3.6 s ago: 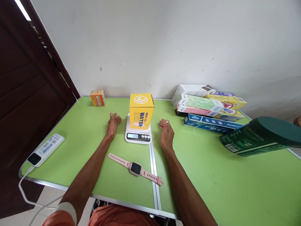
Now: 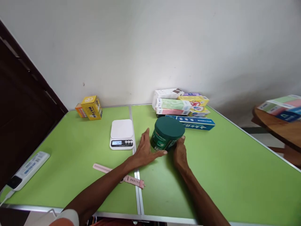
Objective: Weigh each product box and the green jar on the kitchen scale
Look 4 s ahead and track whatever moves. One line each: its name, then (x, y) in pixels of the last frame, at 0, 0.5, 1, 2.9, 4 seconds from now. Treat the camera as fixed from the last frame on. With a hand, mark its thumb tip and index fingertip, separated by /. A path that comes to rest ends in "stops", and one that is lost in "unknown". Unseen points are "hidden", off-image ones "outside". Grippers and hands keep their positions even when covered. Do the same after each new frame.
dark green jar: (167, 134) (127, 119) (119, 114) (119, 119) (72, 121)
left hand: (167, 153)/(150, 129) (135, 127)/(126, 117) (123, 122)/(115, 111) (118, 129)/(106, 118) (81, 122)/(66, 120)
right hand: (183, 135)/(168, 133) (140, 117)/(134, 115) (127, 112)/(122, 110) (136, 127)/(136, 120) (134, 129)/(135, 123)

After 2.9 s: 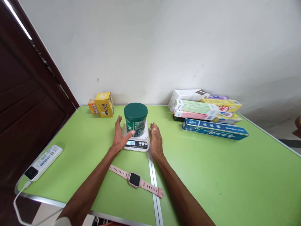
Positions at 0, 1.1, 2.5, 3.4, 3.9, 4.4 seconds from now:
dark green jar: (135, 119) (84, 117) (83, 102) stops
blue toothpaste box: (215, 129) (215, 129) (215, 129) (206, 133) (201, 135) (137, 125)
left hand: (134, 130)/(121, 116) (93, 118)/(79, 115) (94, 108)/(83, 105) (186, 129)/(172, 118) (184, 131)/(164, 120) (122, 121)/(115, 118)
right hand: (154, 129)/(152, 122) (152, 131)/(152, 125) (163, 129)/(161, 125) unknown

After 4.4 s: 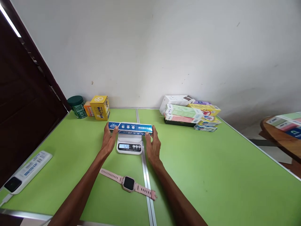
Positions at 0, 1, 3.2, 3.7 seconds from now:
blue toothpaste box: (130, 129) (91, 123) stops
left hand: (116, 125)/(109, 121) (102, 127)/(103, 126) (81, 117)/(73, 112) (171, 108)/(159, 104)
right hand: (148, 133)/(152, 125) (166, 134)/(162, 131) (183, 128)/(190, 124) (205, 119)/(204, 117)

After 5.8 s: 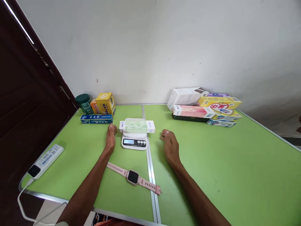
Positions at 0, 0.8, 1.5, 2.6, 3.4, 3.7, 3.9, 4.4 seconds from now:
light green toothpaste box: (137, 126) (137, 126) (99, 115) (94, 114) stops
pink toothpaste box: (193, 112) (193, 112) (193, 112) (193, 112) (196, 108) (196, 109) (197, 109) (185, 109)
left hand: (110, 125)/(113, 123) (114, 127)/(113, 122) (83, 116)/(85, 114) (133, 106)/(122, 98) (184, 103)/(179, 106) unknown
right hand: (167, 131)/(160, 133) (160, 133)/(157, 127) (109, 119)/(115, 113) (201, 120)/(206, 115) (211, 112)/(210, 109) (227, 110)/(231, 110) (221, 110)/(218, 109) (207, 114)/(205, 109)

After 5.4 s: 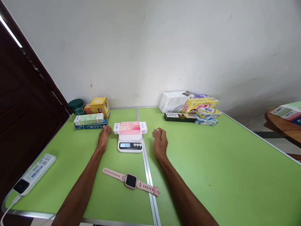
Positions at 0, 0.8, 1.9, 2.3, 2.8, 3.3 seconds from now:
pink toothpaste box: (130, 128) (130, 128) (88, 115) stops
black and white toothpaste box: (180, 117) (180, 117) (180, 117) (180, 117) (184, 115) (180, 125)
left hand: (103, 124)/(109, 125) (112, 127)/(112, 125) (80, 115)/(73, 113) (105, 105)/(95, 98) (176, 115)/(166, 108) (168, 128)/(169, 122)
right hand: (158, 129)/(155, 129) (151, 131)/(149, 126) (94, 118)/(99, 112) (166, 118)/(168, 113) (214, 116)/(205, 120) (203, 120)/(198, 121)

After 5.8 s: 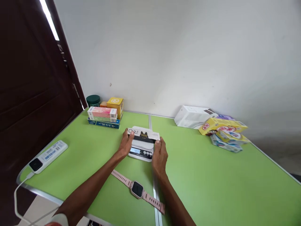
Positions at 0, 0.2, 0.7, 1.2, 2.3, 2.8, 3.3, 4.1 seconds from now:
black and white toothpaste box: (144, 136) (139, 130) (104, 106) (104, 108) (96, 105) stops
stacked yellow and blue soap boxes: (229, 141) (229, 141) (229, 141) (229, 141) (232, 138) (214, 138) (184, 152) (190, 156)
left hand: (132, 130)/(127, 128) (127, 126)/(122, 122) (95, 102)/(93, 102) (95, 103)/(90, 102) (228, 142)/(213, 129) (219, 145)/(210, 132) (189, 164)/(181, 147) (184, 164)/(184, 151)
right hand: (159, 140)/(159, 136) (150, 135)/(153, 130) (111, 107)/(115, 102) (108, 108)/(116, 105) (267, 134)/(237, 136) (233, 135)/(219, 136) (202, 148)/(190, 143) (197, 169)/(198, 153)

